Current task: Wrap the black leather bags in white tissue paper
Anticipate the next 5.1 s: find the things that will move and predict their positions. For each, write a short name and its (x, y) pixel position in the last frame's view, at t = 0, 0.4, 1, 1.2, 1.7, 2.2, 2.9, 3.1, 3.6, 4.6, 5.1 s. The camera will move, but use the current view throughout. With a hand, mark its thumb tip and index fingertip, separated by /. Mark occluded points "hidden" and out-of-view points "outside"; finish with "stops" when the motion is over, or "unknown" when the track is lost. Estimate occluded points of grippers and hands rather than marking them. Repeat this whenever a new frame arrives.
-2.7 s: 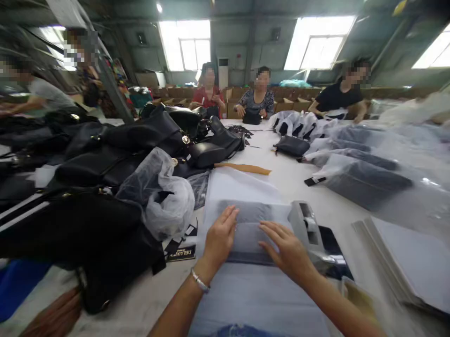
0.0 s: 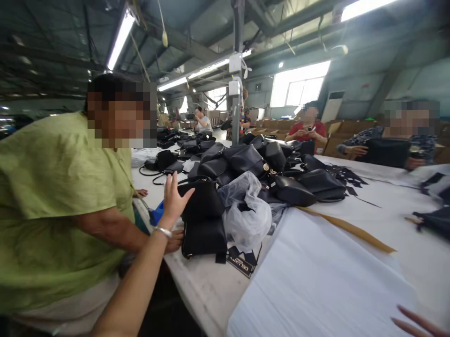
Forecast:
black leather bag with gold zipper: (201, 199) (200, 205) (211, 224) (222, 232) outside outside outside outside outside outside outside
left hand: (194, 189)/(177, 175) (190, 202)/(181, 189) (212, 228)/(212, 212) (215, 230)/(220, 216) (287, 287)/(292, 274) (320, 317)/(349, 319) (320, 316)/(337, 329) (313, 310)/(334, 328) (305, 294)/(310, 298) (305, 290)/(307, 290) (303, 289)/(298, 298)

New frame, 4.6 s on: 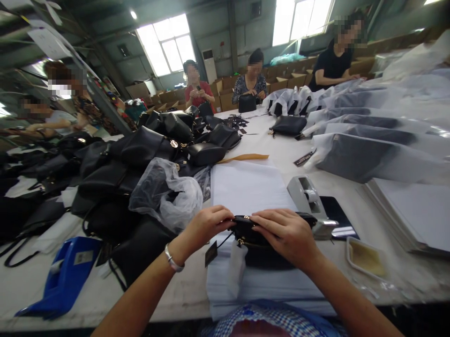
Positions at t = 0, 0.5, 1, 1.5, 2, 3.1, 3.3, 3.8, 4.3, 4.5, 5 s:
black leather bag with gold zipper: (267, 242) (270, 241) (274, 240) (279, 244) (282, 242) (269, 239) (271, 239) (271, 238) (257, 216) (248, 204) (249, 214)
left hand: (232, 223)/(234, 221) (231, 223)/(231, 232) (234, 223)/(234, 217) (238, 227)/(235, 214) (261, 229)/(263, 222) (221, 228)/(217, 224) (231, 233)/(226, 216) (247, 271)/(228, 229) (204, 247)/(214, 218) (202, 230)/(217, 210) (232, 220)/(229, 200)
right hand: (257, 226)/(250, 219) (258, 226)/(250, 220) (262, 228)/(255, 219) (268, 228)/(261, 218) (273, 226)/(264, 215) (288, 223)/(285, 199) (298, 230)/(299, 199) (294, 234)/(287, 221) (287, 213)/(277, 202) (281, 210)/(268, 202) (275, 225)/(275, 205)

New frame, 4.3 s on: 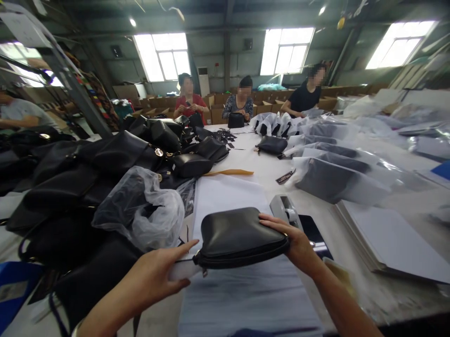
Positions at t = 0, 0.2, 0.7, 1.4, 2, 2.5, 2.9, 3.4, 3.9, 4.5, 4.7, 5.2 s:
black leather bag with gold zipper: (240, 237) (233, 223) (232, 235) (230, 231) (235, 236) (237, 234) (236, 234) (234, 236) stops
white tissue paper sheet: (243, 279) (243, 279) (243, 279) (243, 279) (243, 279) (243, 279) (225, 187) (225, 188) (236, 182) (234, 182) stops
left hand: (181, 275)/(196, 238) (180, 252)/(199, 228) (214, 239)/(213, 217) (230, 243)/(226, 219) (226, 243)/(225, 219) (228, 250)/(225, 220) (229, 250)/(225, 220) (216, 200)/(218, 189) (224, 183)/(225, 171) (230, 181)/(231, 168) (228, 174)/(227, 166) (236, 190)/(243, 173)
right hand: (270, 234)/(261, 223) (264, 230)/(252, 221) (258, 245)/(258, 224) (324, 251)/(329, 240) (312, 225)/(313, 223) (232, 179)/(232, 175) (233, 178)/(232, 178) (243, 194)/(236, 195) (246, 182)/(243, 176) (233, 181)/(231, 178) (236, 176)/(236, 175) (247, 190)/(242, 190)

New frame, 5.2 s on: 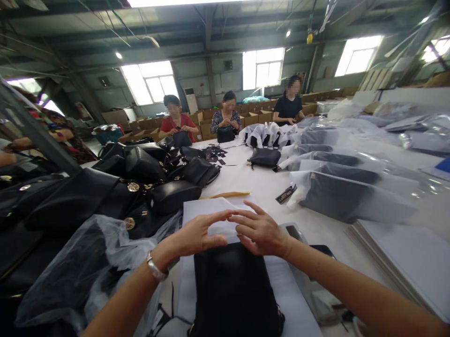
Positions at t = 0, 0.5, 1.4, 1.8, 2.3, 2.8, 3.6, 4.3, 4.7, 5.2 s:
white tissue paper sheet: (221, 223) (220, 266) outside (233, 318) (232, 286) (232, 313) outside outside outside (238, 335)
left hand: (228, 240)/(234, 211) (185, 288)/(210, 274) outside/(251, 322) outside/(252, 326) outside/(251, 327) outside/(254, 333) outside/(249, 331) outside outside outside
right hand: (242, 233)/(235, 234) (257, 260)/(250, 257) outside/(265, 328) (221, 246)/(219, 242) (216, 194)/(213, 187) outside outside outside outside (274, 323)/(265, 324)

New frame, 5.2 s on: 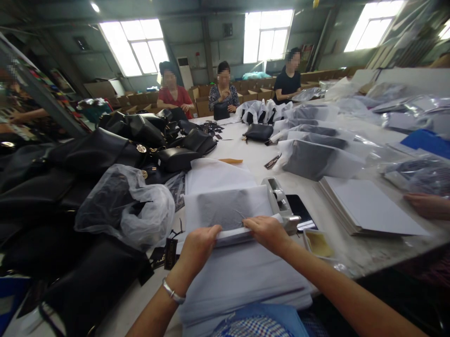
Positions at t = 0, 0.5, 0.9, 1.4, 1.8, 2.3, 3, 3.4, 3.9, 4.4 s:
piece of clear tape: hidden hidden hidden hidden hidden hidden (295, 221) (272, 213) (237, 200) (240, 198)
left hand: (211, 237)/(218, 235) (212, 230)/(213, 231) (208, 229)/(211, 230) (210, 217)/(210, 212) (230, 232)/(237, 225) (228, 229)/(233, 217) stops
right hand: (251, 227)/(246, 228) (253, 223)/(245, 225) (249, 219)/(245, 221) (247, 210)/(244, 208) (256, 205)/(250, 196) (288, 209)/(287, 211) (299, 227)/(298, 229) (277, 219)/(276, 220) (241, 210)/(245, 202) (291, 204)/(291, 203)

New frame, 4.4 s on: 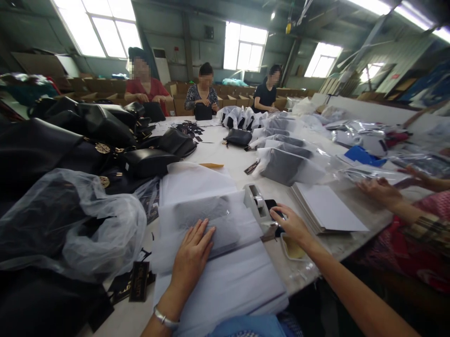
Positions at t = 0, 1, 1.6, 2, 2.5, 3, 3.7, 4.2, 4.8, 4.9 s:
black leather bag with gold zipper: (207, 226) (206, 224) (202, 229) (196, 231) (196, 229) (206, 224) (202, 183) (228, 168) (275, 170) (281, 171)
white tissue paper sheet: (208, 226) (208, 225) (204, 229) (199, 230) (199, 228) (207, 224) (199, 182) (224, 167) (272, 169) (279, 169)
piece of clear tape: hidden (279, 227) (222, 235) (186, 225) (189, 212) hidden hidden hidden hidden hidden
left hand: (209, 242)/(215, 228) (210, 242)/(215, 228) (187, 228)/(196, 213) (183, 226)/(183, 205) (179, 225)/(181, 207) (210, 235)/(203, 213) (169, 200)/(156, 190) (204, 175)/(203, 168) (253, 175)/(248, 164) (244, 179)/(240, 167)
right hand: (271, 211)/(271, 209) (282, 231)/(280, 233) (225, 240)/(224, 241) (191, 233)/(195, 229) (194, 219)/(199, 207) (225, 254)/(214, 232) (218, 183)/(216, 162) (244, 164)/(243, 153) unknown

